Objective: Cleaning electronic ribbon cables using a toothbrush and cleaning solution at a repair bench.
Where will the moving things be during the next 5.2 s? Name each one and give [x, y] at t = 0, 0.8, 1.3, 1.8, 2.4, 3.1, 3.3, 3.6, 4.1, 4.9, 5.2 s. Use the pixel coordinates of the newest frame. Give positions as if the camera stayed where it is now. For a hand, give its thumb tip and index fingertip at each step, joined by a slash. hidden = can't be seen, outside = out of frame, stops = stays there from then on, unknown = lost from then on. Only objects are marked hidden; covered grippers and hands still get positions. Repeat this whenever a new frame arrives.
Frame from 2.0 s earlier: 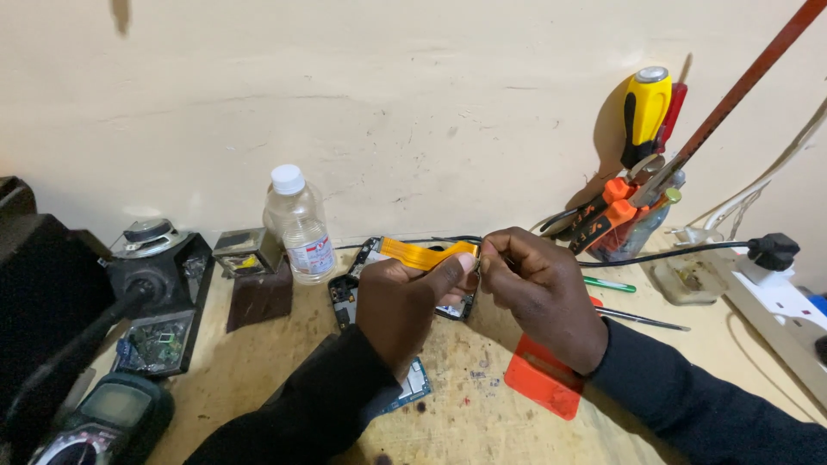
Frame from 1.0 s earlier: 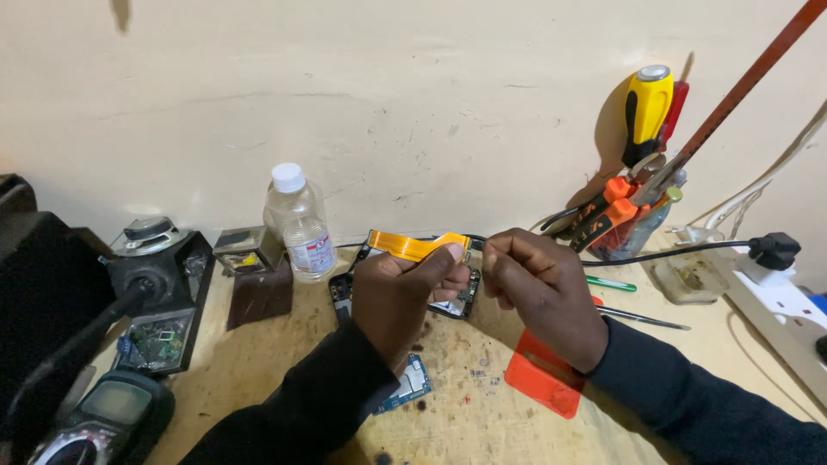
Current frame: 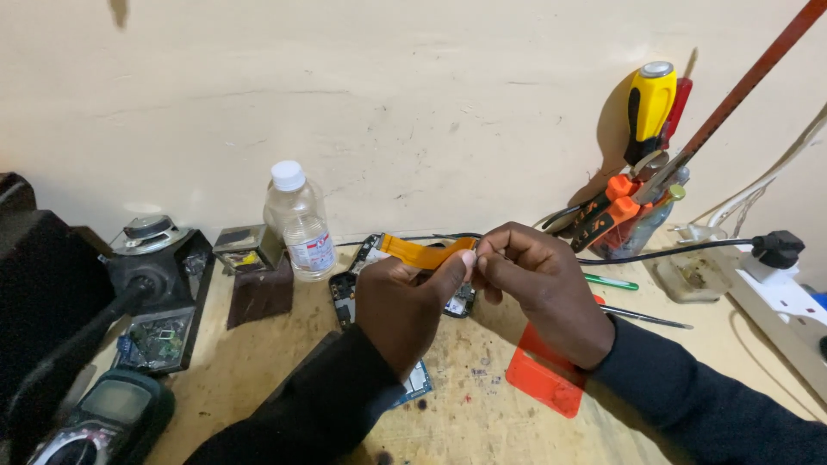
orange ribbon cable: [428, 256] [437, 271] [440, 274] [441, 278] [441, 275] [428, 255] [425, 254] [419, 250] [408, 246] stops
left hand: [471, 260]/[455, 256] [473, 268]/[466, 265] [475, 271]/[473, 274] [478, 277]/[481, 268] [480, 277]/[483, 280] [485, 251]/[469, 262] [482, 247]/[471, 262] [464, 236]/[459, 253] [461, 232]/[441, 242] stops
right hand: [478, 265]/[473, 262] [485, 267]/[479, 267] [487, 270]/[478, 268] [492, 271]/[490, 276] [493, 272]/[495, 277] [507, 254]/[499, 266] [501, 253]/[495, 268] [498, 256]/[476, 260] [499, 265]/[479, 246] [490, 260]/[468, 265] [489, 259]/[469, 261]

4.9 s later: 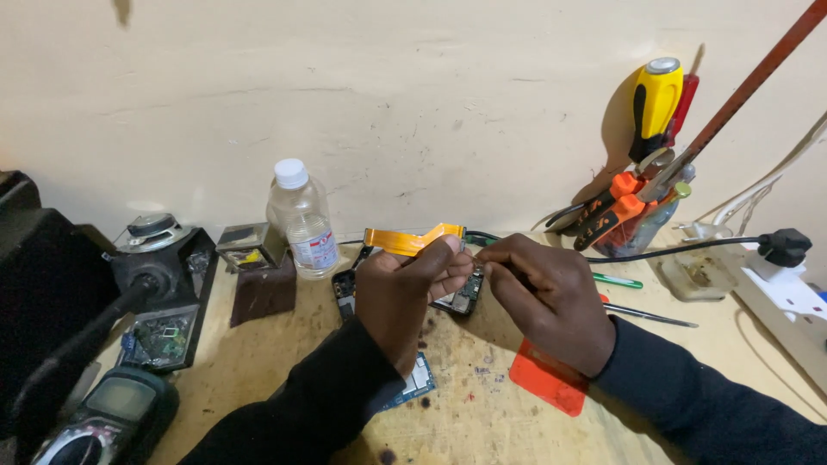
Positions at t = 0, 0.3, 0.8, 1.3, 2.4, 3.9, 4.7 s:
orange ribbon cable: [412, 243] [413, 242] [414, 244] [414, 244] [417, 245] [417, 248] [430, 252]
right hand: [495, 258]/[473, 264] [494, 257]/[474, 259] [492, 260]/[472, 266] [496, 262]/[472, 265] [498, 261]/[476, 259] [486, 251]/[487, 254] [479, 255]/[480, 255]

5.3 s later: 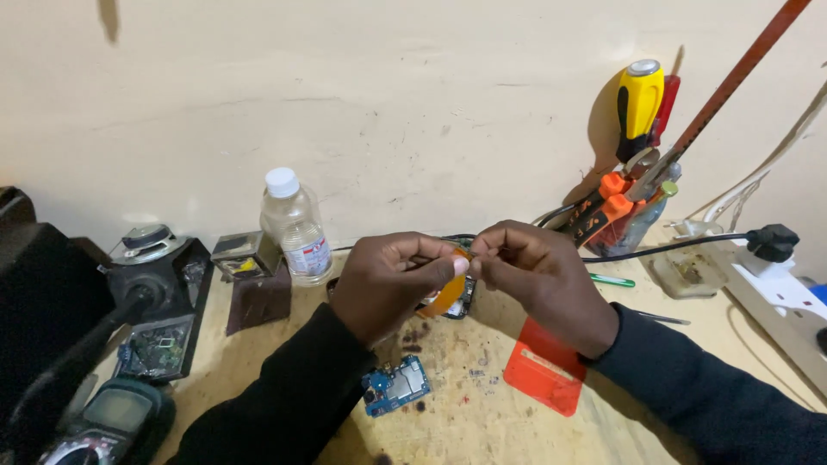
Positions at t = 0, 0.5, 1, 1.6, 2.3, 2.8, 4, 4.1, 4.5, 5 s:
orange ribbon cable: [447, 294] [457, 297] [456, 302] [455, 306] [424, 278] [429, 285] [436, 290] [442, 291] [446, 291] [445, 298]
left hand: [457, 264]/[459, 255] [455, 258]/[456, 260] [460, 265]/[460, 264] [460, 262]/[462, 261] [431, 231]/[432, 236] [430, 243]/[429, 247] [440, 249]/[438, 254] [445, 248]/[446, 252] [447, 241]/[446, 249] [442, 248]/[446, 253]
right hand: [476, 270]/[471, 267] [476, 265]/[472, 260] [472, 263]/[466, 266] [480, 249]/[461, 250] [479, 255]/[469, 236] [516, 250]/[517, 245] [486, 256]/[473, 261] [479, 260]/[468, 263] [478, 263]/[467, 265] [485, 257]/[472, 256]

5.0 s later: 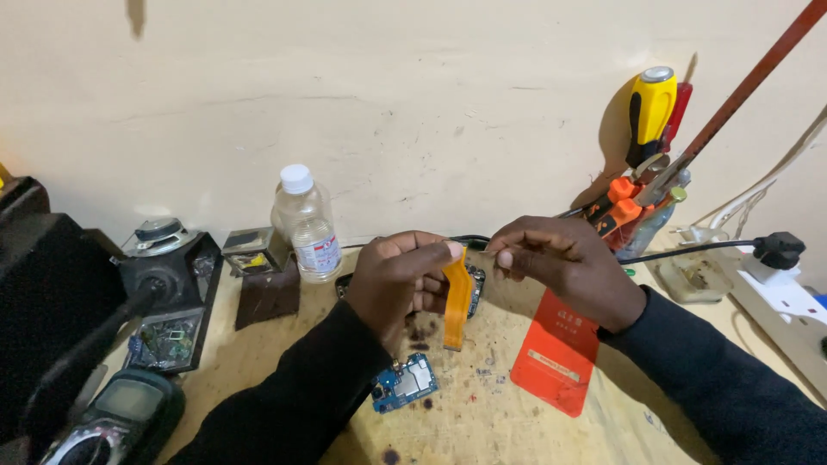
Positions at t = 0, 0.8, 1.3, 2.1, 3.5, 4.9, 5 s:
orange ribbon cable: [459, 296] [458, 296] [458, 295] [457, 308] [462, 281] [454, 277] [455, 279]
thin metal needle: hidden hidden hidden hidden [493, 207] [452, 231] [453, 233]
left hand: [457, 247]/[460, 252] [454, 246]/[457, 252] [456, 247]/[457, 254] [466, 275]/[471, 265] [458, 244]/[461, 238] [447, 240]/[456, 230] [449, 241]/[458, 235]
right hand: [498, 257]/[485, 255] [510, 295]/[492, 286] [542, 298]/[496, 282] [501, 279]/[489, 279] [510, 192]/[488, 201] [470, 232]/[469, 221] [471, 233]/[470, 224]

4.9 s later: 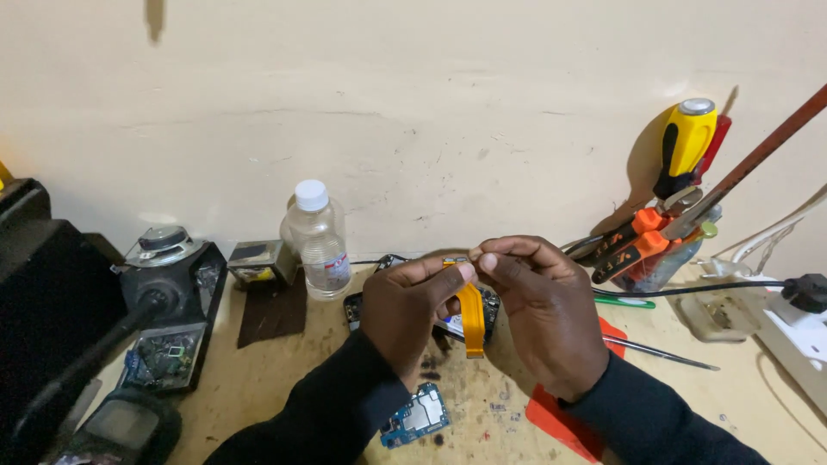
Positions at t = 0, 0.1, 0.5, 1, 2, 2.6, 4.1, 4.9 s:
thin metal needle: [470, 258] [471, 260] [471, 261] [471, 261] [475, 264] [497, 263] [499, 260] hidden
left hand: [467, 269]/[474, 257] [468, 270]/[476, 262] [468, 270]/[475, 257] [470, 272]/[477, 259] [473, 274]/[481, 265] [475, 274]/[482, 265] [470, 274]/[480, 266] [475, 272]/[485, 270]
right hand: [490, 260]/[489, 248] [491, 261]/[489, 251] [494, 261]/[492, 249] [493, 262]/[491, 250] [494, 263]/[489, 253] [490, 266]/[484, 259] [492, 264]/[484, 257] [523, 248]/[493, 241]

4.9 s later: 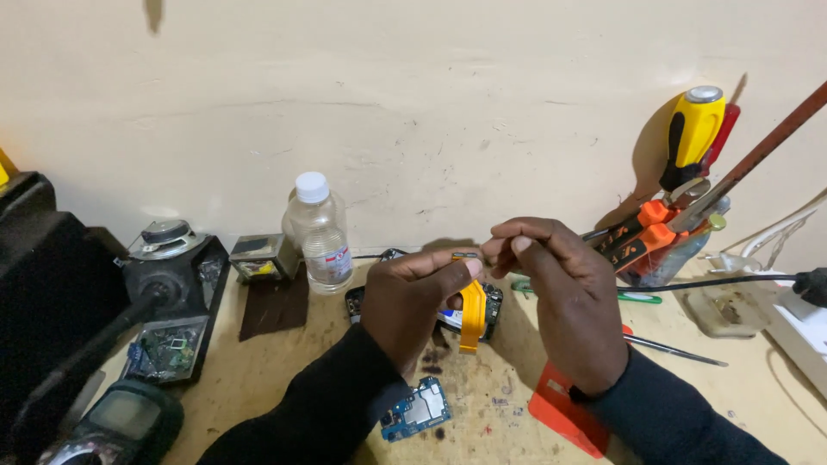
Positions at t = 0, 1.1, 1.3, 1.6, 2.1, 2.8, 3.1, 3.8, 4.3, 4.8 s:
orange ribbon cable: [473, 302] [464, 315] [463, 316] [462, 317] [462, 316] [464, 305] [465, 307] [470, 312] [468, 310] [461, 299]
thin metal needle: hidden hidden hidden hidden hidden [496, 262] [492, 267] [499, 270] [501, 270] [493, 244]
left hand: [475, 264]/[486, 263] [500, 286]/[489, 271] [494, 286]/[483, 278] [487, 279]/[480, 273] [486, 276]/[483, 272] [489, 278]/[484, 260] [490, 278]/[487, 259] [514, 278]/[508, 267] [495, 283]/[494, 278] [481, 274]/[483, 283]
right hand: [524, 239]/[493, 232] [499, 266]/[491, 272] [497, 265]/[489, 268] [497, 264]/[489, 266] [525, 239]/[517, 252] [510, 266]/[501, 256] [502, 269]/[493, 268] [503, 259]/[487, 273] [505, 258]/[493, 267] [505, 267]/[495, 265]

